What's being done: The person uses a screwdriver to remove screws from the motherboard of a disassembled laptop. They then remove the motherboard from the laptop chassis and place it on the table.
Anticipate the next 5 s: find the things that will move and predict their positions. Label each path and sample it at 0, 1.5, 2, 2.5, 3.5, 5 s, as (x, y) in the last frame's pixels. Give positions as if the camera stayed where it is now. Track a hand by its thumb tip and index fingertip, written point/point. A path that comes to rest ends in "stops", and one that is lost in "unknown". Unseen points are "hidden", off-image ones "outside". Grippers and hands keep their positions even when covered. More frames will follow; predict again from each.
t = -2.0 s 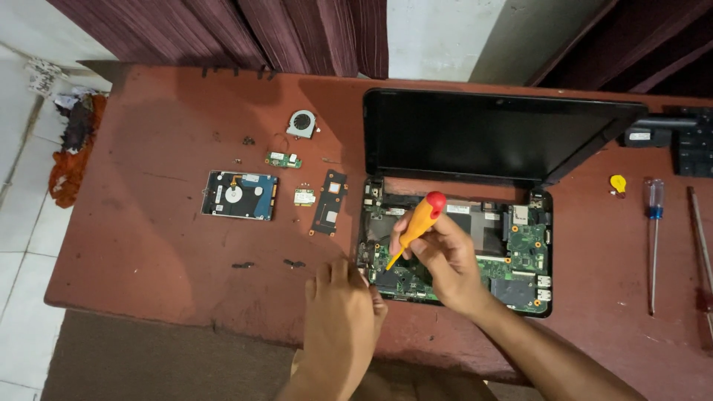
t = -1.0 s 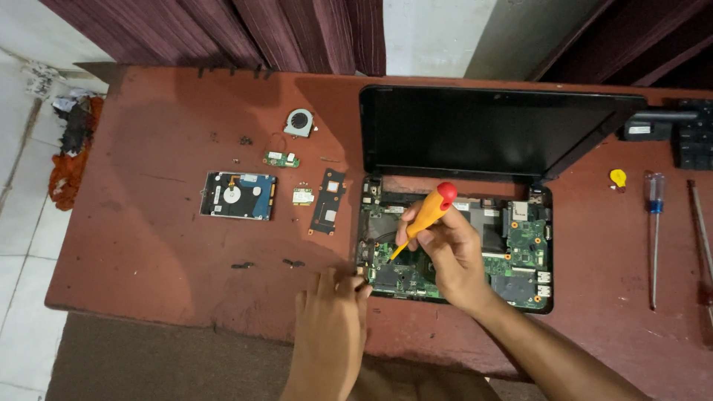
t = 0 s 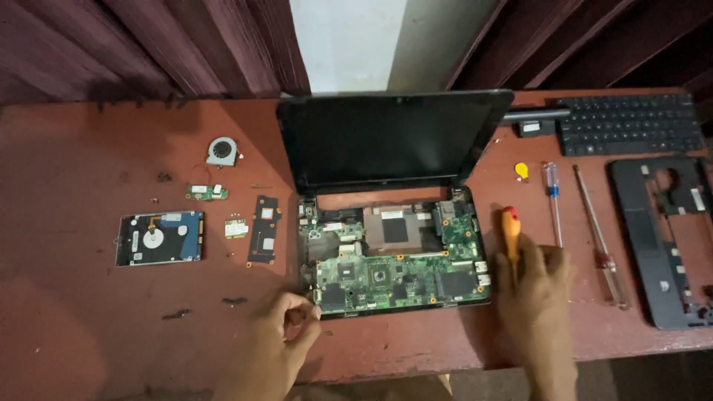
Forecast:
yellow screwdriver with red cap: (511, 236) (480, 237) stops
green laptop motherboard: (403, 278) (354, 293) (323, 294) (355, 288) (364, 275) (336, 280)
left hand: (316, 318)/(314, 318) (311, 315)/(310, 315) (301, 307)/(310, 311) (312, 307)/(307, 315) (320, 314)/(317, 322) (322, 325)/(317, 330)
right hand: (503, 260)/(521, 235) (356, 263)/(338, 244) (370, 324)/(348, 255) (406, 309)/(388, 274) (403, 295)/(401, 264) (366, 298)/(357, 272)

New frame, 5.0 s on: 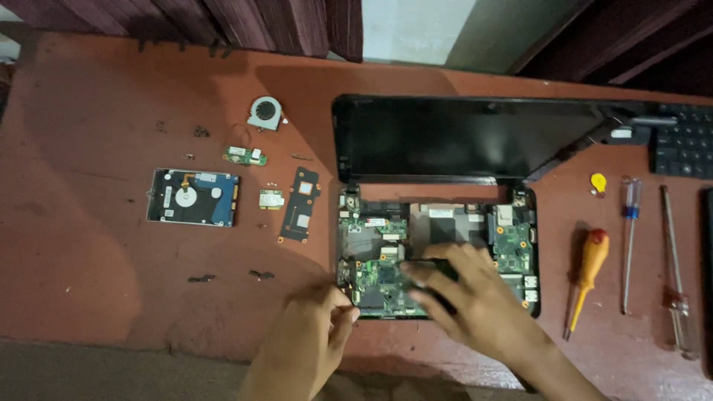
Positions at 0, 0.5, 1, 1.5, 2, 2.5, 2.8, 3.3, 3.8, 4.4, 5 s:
green laptop motherboard: (401, 285) (431, 290) (435, 286) (435, 288) (442, 281) (436, 286) (417, 288) (400, 276) (394, 274) (392, 277) (402, 274)
left hand: (356, 314)/(350, 317) (356, 316)/(350, 324) (355, 314)/(349, 320) (355, 316)/(347, 317) (353, 312)/(346, 318) (355, 310)/(373, 256) (350, 309)/(374, 259) (351, 316)/(346, 235) (349, 310)/(363, 252) stops
right hand: (410, 297)/(406, 268) (429, 259)/(404, 251) (416, 262)/(398, 244) (421, 259)/(402, 247) (426, 239)/(413, 233) (403, 257)/(404, 243) (399, 252)/(404, 251) (392, 297)/(388, 251) (393, 296)/(384, 249) (398, 299)/(386, 251) (406, 290)/(386, 252)

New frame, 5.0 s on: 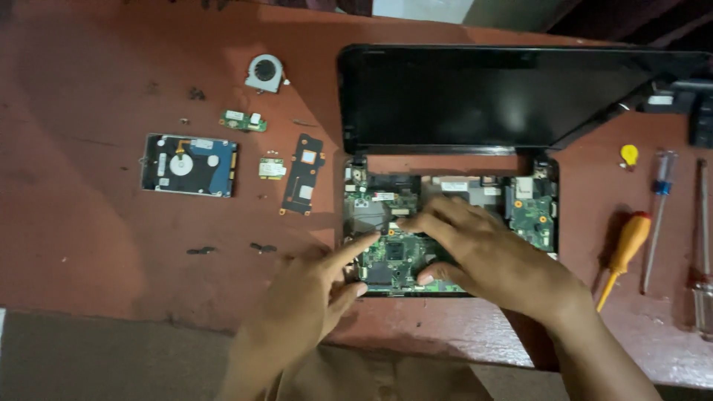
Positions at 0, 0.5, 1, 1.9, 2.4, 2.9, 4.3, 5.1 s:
green laptop motherboard: (418, 258) (425, 260) (428, 255) (456, 258) (451, 261) (450, 261) (445, 264) (446, 266)
left hand: (360, 290)/(375, 232) (359, 288)/(378, 229) (363, 279)/(376, 228) (367, 278)/(379, 227) (361, 282)/(378, 232) (352, 270)/(408, 253) (349, 277)/(404, 261) (343, 279)/(408, 262)
right hand: (422, 275)/(401, 235) (437, 278)/(402, 235) (434, 278)/(402, 230) (526, 277)/(519, 250) (525, 286)/(514, 255) (488, 283)/(508, 257) (440, 289)/(460, 245) (441, 291)/(454, 252)

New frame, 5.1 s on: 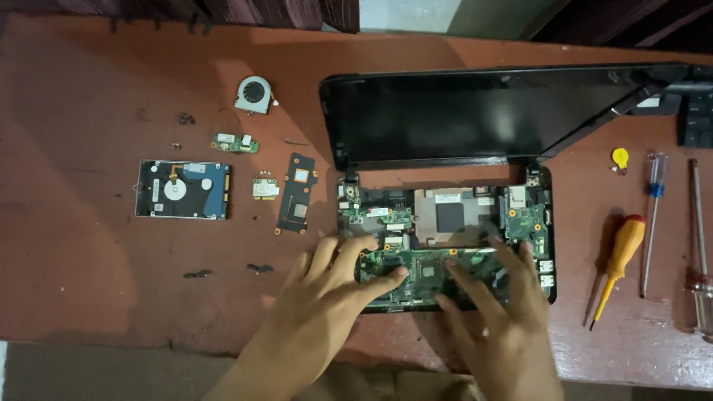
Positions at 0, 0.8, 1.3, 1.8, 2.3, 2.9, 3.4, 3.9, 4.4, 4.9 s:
yellow screwdriver with red cap: (622, 254) (664, 249) (434, 322) (429, 324) (423, 313) (384, 328) (343, 344) (356, 349) (353, 341) (346, 342)
green laptop motherboard: (441, 276) (454, 277) (456, 274) (458, 271) (463, 271) (477, 275) (490, 267) stops
left hand: (336, 294)/(402, 273) (349, 281)/(398, 268) (357, 290)/(385, 274) (356, 288)/(381, 268) (353, 279)/(366, 273) (352, 272)/(362, 287) (375, 282)/(376, 276) (371, 283)/(373, 288) (365, 282)/(374, 283) (362, 298)/(354, 286)
right hand: (438, 301)/(449, 261) (644, 256)/(645, 253) (406, 323)/(407, 316) (403, 323)/(407, 315) (396, 310)/(402, 305) (440, 311)/(350, 343) (368, 332)/(332, 354) (352, 374)/(359, 363) (359, 387)/(347, 357) (384, 328)/(343, 365)

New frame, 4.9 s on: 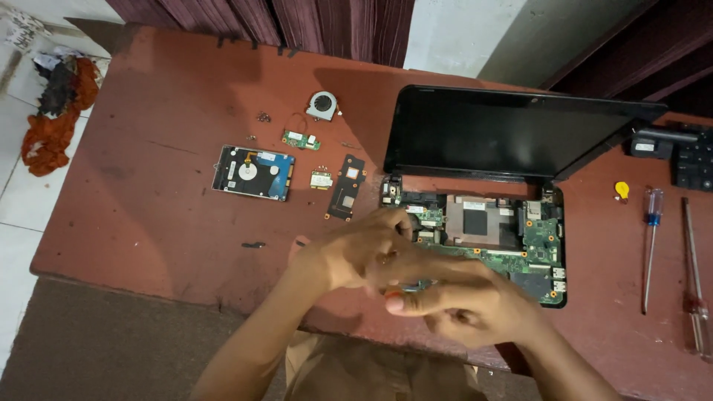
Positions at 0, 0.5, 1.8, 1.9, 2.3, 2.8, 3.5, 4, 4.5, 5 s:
yellow screwdriver with red cap: (392, 295) (397, 297) (395, 304) (391, 309) (393, 309) (569, 264) (586, 265) (548, 294) (547, 357) (532, 361)
green laptop motherboard: (504, 265) (504, 266) (493, 266) (488, 268) stops
left hand: (390, 288)/(384, 276) (392, 285)/(413, 271) (387, 278)/(399, 274) (397, 284)/(408, 277) (397, 281)/(410, 280) (388, 280)/(395, 260) (309, 216)/(308, 216) (420, 288)/(425, 259) (439, 302)/(425, 273) (452, 314)/(429, 296)
right hand: (419, 296)/(394, 305) (407, 316)/(402, 303) (392, 320)/(396, 302) (399, 315)/(397, 318) (395, 314)/(382, 308) (580, 258)/(591, 231) (572, 273)/(590, 246) (524, 298)/(526, 282) (559, 364)/(545, 348) (565, 374)/(553, 368)

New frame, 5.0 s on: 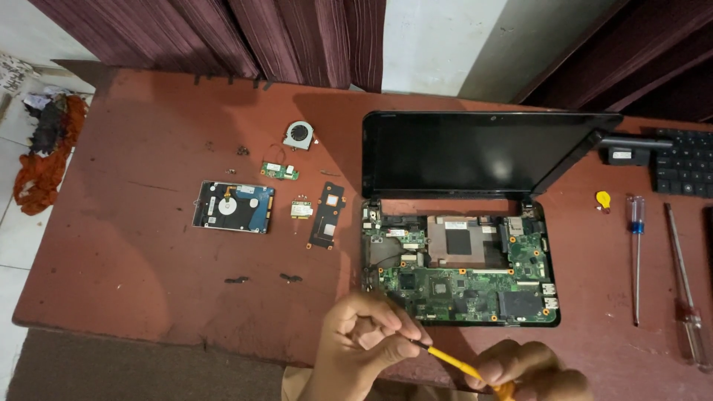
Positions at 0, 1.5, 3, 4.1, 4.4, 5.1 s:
yellow screwdriver with red cap: (501, 389) (424, 268) (386, 282) (386, 287) (379, 280) (389, 287)
tiny screw: (413, 341) (363, 277) hidden hidden hidden hidden
left hand: (418, 344)/(394, 327) (410, 335)/(388, 299) (376, 282)/(385, 265) (359, 286)/(385, 268) (385, 276)/(379, 267) (368, 282)/(385, 238)
right hand: outside/(523, 395) (404, 275)/(408, 260) (383, 295)/(356, 273) (400, 286)/(359, 285) (344, 305)/(391, 278) (384, 320)/(364, 286)

